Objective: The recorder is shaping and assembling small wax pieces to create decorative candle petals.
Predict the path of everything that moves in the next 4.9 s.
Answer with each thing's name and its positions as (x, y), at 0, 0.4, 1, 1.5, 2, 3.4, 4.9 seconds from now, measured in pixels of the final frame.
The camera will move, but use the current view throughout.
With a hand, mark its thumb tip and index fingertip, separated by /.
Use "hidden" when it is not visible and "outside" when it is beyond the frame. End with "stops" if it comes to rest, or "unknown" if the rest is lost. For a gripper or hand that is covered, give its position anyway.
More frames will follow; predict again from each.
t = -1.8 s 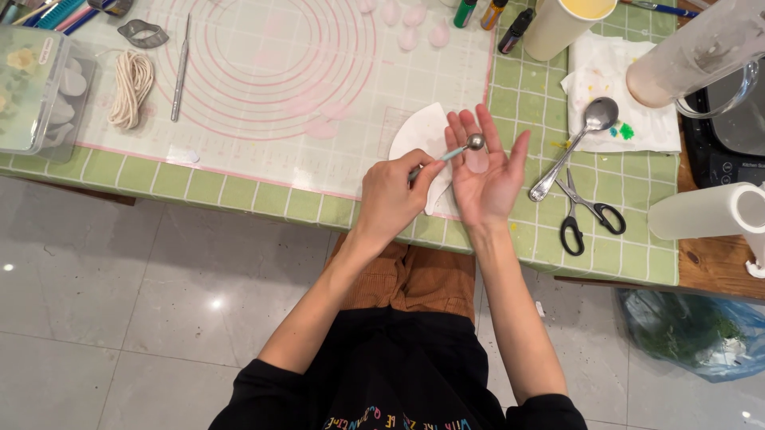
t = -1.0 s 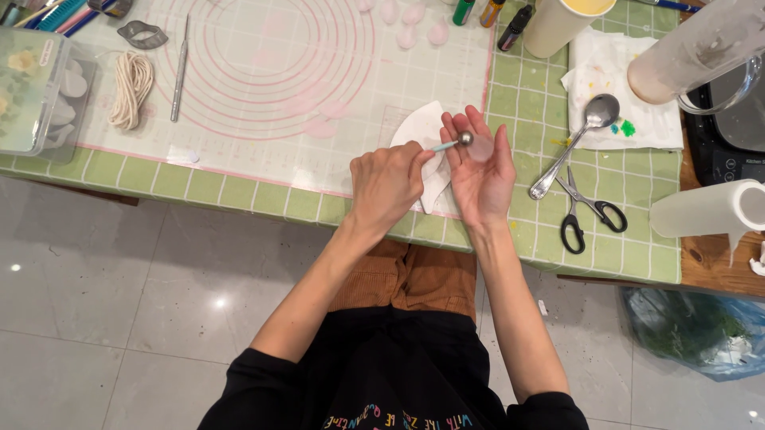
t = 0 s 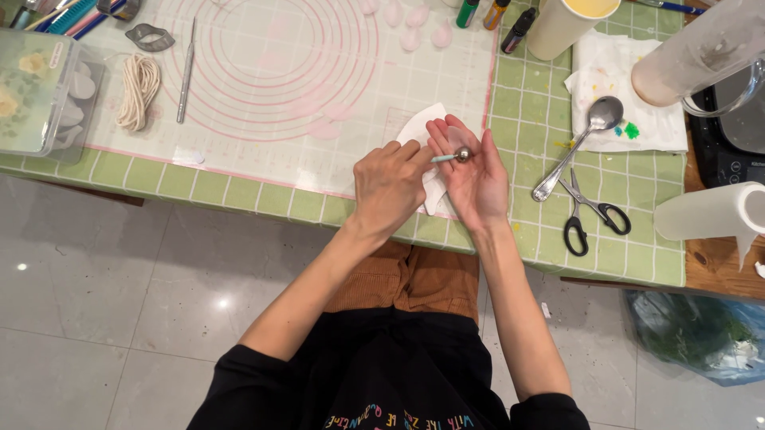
ball-tipped modelling tool with teal handle: (433, 160) (439, 155) (517, 131) (512, 140) (505, 151) stops
thin pale pink wax petal: (469, 146) (469, 134) (567, 137) (521, 132) (473, 125) (441, 163) (451, 150)
left hand: (427, 162)/(422, 162) (436, 156)/(426, 158) (500, 146)/(504, 135) (524, 123)/(513, 126) (458, 112)/(450, 116) (428, 157)/(428, 149) (441, 155)/(431, 158)
right hand: (490, 132)/(446, 120) (491, 130)/(458, 112) (580, 132)/(570, 126) (538, 125)/(530, 117) (501, 126)/(499, 104) (449, 161)/(446, 150) (460, 157)/(462, 145)

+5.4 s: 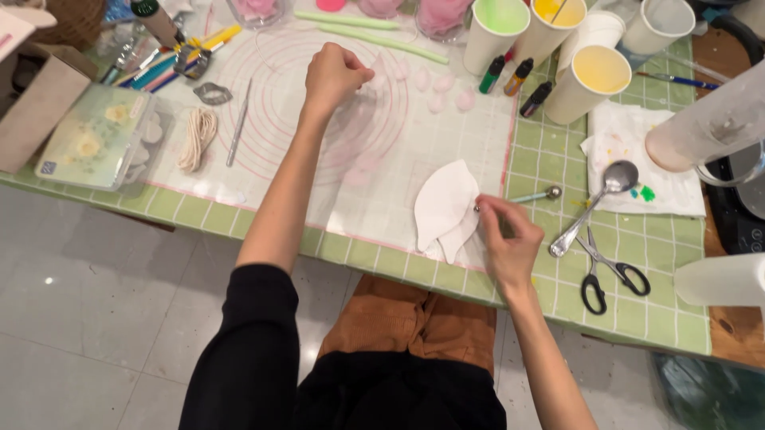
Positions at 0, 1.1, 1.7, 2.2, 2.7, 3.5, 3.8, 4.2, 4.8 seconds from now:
ball-tipped modelling tool with teal handle: (519, 199) (519, 199) (519, 199) (519, 199) (519, 199) (527, 214) (529, 214) (531, 215) (531, 220)
left hand: (371, 74)/(361, 79) (337, 74)/(340, 69) (328, 109)/(338, 106) (375, 168)/(381, 169) (368, 166)/(378, 164) (369, 167)/(383, 161) (370, 165)/(380, 160) (371, 164)/(384, 160) (365, 159)/(375, 157)
right hand: (484, 207)/(483, 197) (481, 216)/(480, 208) (489, 214)/(484, 207) (489, 213)/(484, 206) (470, 231)/(480, 202) (513, 222)/(502, 212) (514, 222)/(507, 212) (515, 226)/(506, 213) (416, 263)/(436, 220)

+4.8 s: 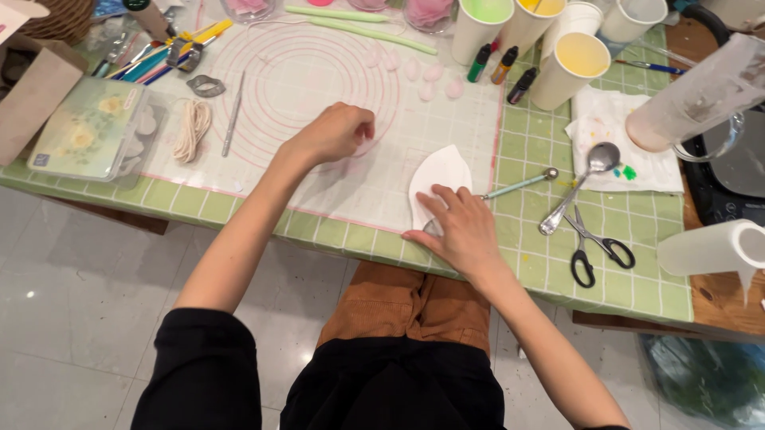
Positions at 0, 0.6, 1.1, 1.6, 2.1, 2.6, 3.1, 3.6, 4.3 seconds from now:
thin pale pink wax petal: (363, 143) (441, 209) (445, 213) hidden hidden hidden hidden hidden hidden
white leaf-shaped silicone mold half: (436, 182) (492, 138) (467, 164) (445, 187) (445, 195) (446, 196) (447, 195) stops
white leaf-shaped silicone mold half: (438, 210) (438, 210) (438, 210) (438, 210) (438, 210) (438, 210) hidden hidden (458, 222)
left hand: (355, 141)/(365, 139) (440, 203)/(442, 184) (436, 209)/(446, 185) (421, 172)/(423, 178) (425, 189)/(421, 183) (427, 192)/(422, 190) (430, 217)/(432, 206) (439, 252)/(441, 241) (446, 252)/(448, 222)
right hand: (407, 237)/(424, 196) (529, 139)/(510, 138) (490, 169)/(483, 158) (443, 226)/(447, 205) (431, 247)/(437, 224) (437, 250)/(444, 228) (451, 248)/(451, 228) (455, 243)/(454, 224) (455, 236)/(459, 225)

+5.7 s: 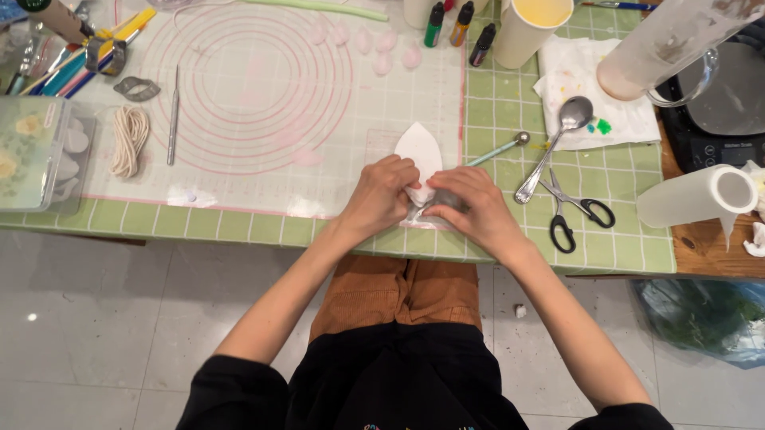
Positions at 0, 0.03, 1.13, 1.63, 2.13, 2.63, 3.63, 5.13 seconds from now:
white leaf-shaped silicone mold half: (420, 201) (420, 201) (422, 191) (419, 188) (417, 189) (420, 177) (420, 176) hidden
left hand: (402, 188)/(407, 188) (402, 187)/(407, 187) (409, 194)/(411, 182) (402, 187)/(404, 181) (399, 181)/(405, 179) (405, 181)/(410, 166) (427, 197)/(421, 167) (427, 190)/(439, 167)
right hand: (431, 210)/(432, 183) (430, 210)/(432, 183) (436, 193)/(434, 181) (437, 194)/(431, 178) (441, 184)/(432, 174) (441, 179)/(439, 172) (440, 178)/(443, 171) (437, 204)/(424, 202)

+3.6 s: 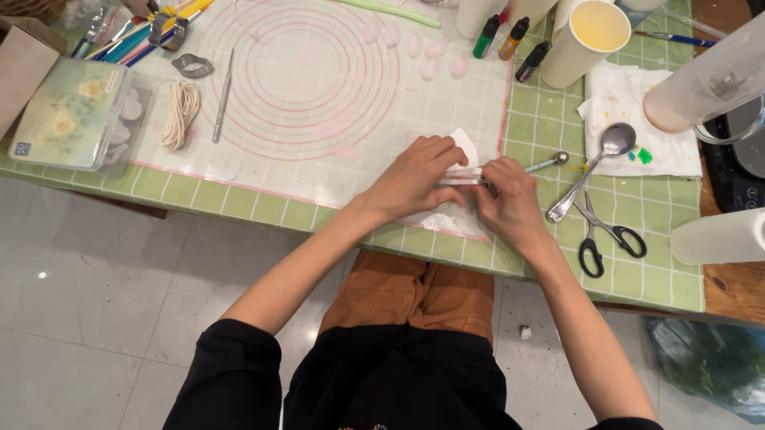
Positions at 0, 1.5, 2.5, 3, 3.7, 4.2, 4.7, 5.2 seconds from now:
thin pale pink wax petal: hidden hidden (454, 183) (452, 179) (452, 183) (443, 177) (532, 206) (591, 221)
white leaf-shaped silicone mold half: (460, 182) hidden (492, 176) (487, 174) (512, 186) stops
left hand: (461, 204)/(459, 173) (459, 197)/(474, 176) (431, 159)/(451, 149) (449, 208)/(447, 189) (451, 208)/(446, 196) (439, 175)/(439, 170) (521, 239)/(522, 231) (520, 170)/(523, 160)
right hand: (474, 187)/(477, 181) (466, 212)/(453, 208) (462, 208)/(456, 194) (459, 208)/(455, 195) (458, 210)/(455, 196) (461, 216)/(456, 207) (595, 179)/(524, 145) (683, 208)/(604, 150)

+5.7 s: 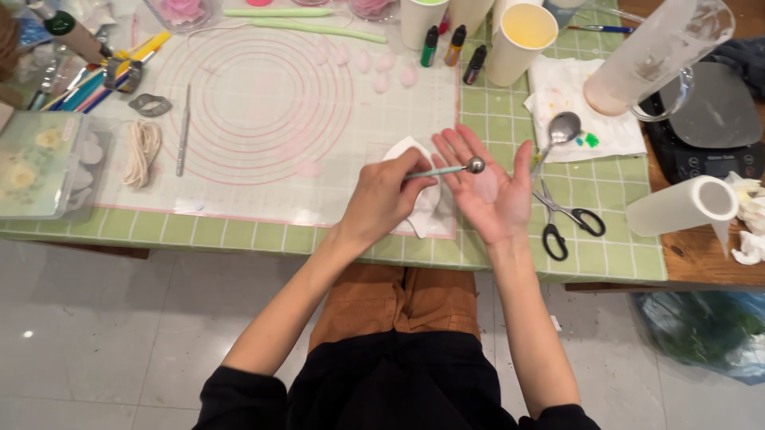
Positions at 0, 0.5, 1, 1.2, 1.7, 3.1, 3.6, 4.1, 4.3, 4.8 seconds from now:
ball-tipped modelling tool with teal handle: (439, 172) (421, 187) (420, 195) (420, 194) (431, 184) (433, 210) (433, 208) (434, 203) (432, 191) (436, 194)
thin pale pink wax petal: (485, 184) (459, 187) (462, 189) (461, 190) (467, 189) (471, 197) (470, 194) (476, 193) (471, 180) (475, 184)
left hand: (435, 177)/(423, 170) (419, 194)/(407, 198) (416, 203)/(411, 202) (419, 202)/(410, 205) (426, 191)/(421, 193) (422, 216)/(425, 214) (424, 215)/(425, 214) (432, 208)/(425, 208) (428, 199)/(421, 200) (427, 196)/(423, 196)
right hand: (535, 141)/(459, 127) (506, 141)/(435, 133) (516, 141)/(436, 124) (519, 146)/(445, 126) (516, 147)/(453, 126) (531, 153)/(461, 124) (535, 151)/(465, 120) (516, 145)/(468, 125) (499, 146)/(454, 131) (480, 160)/(466, 150)

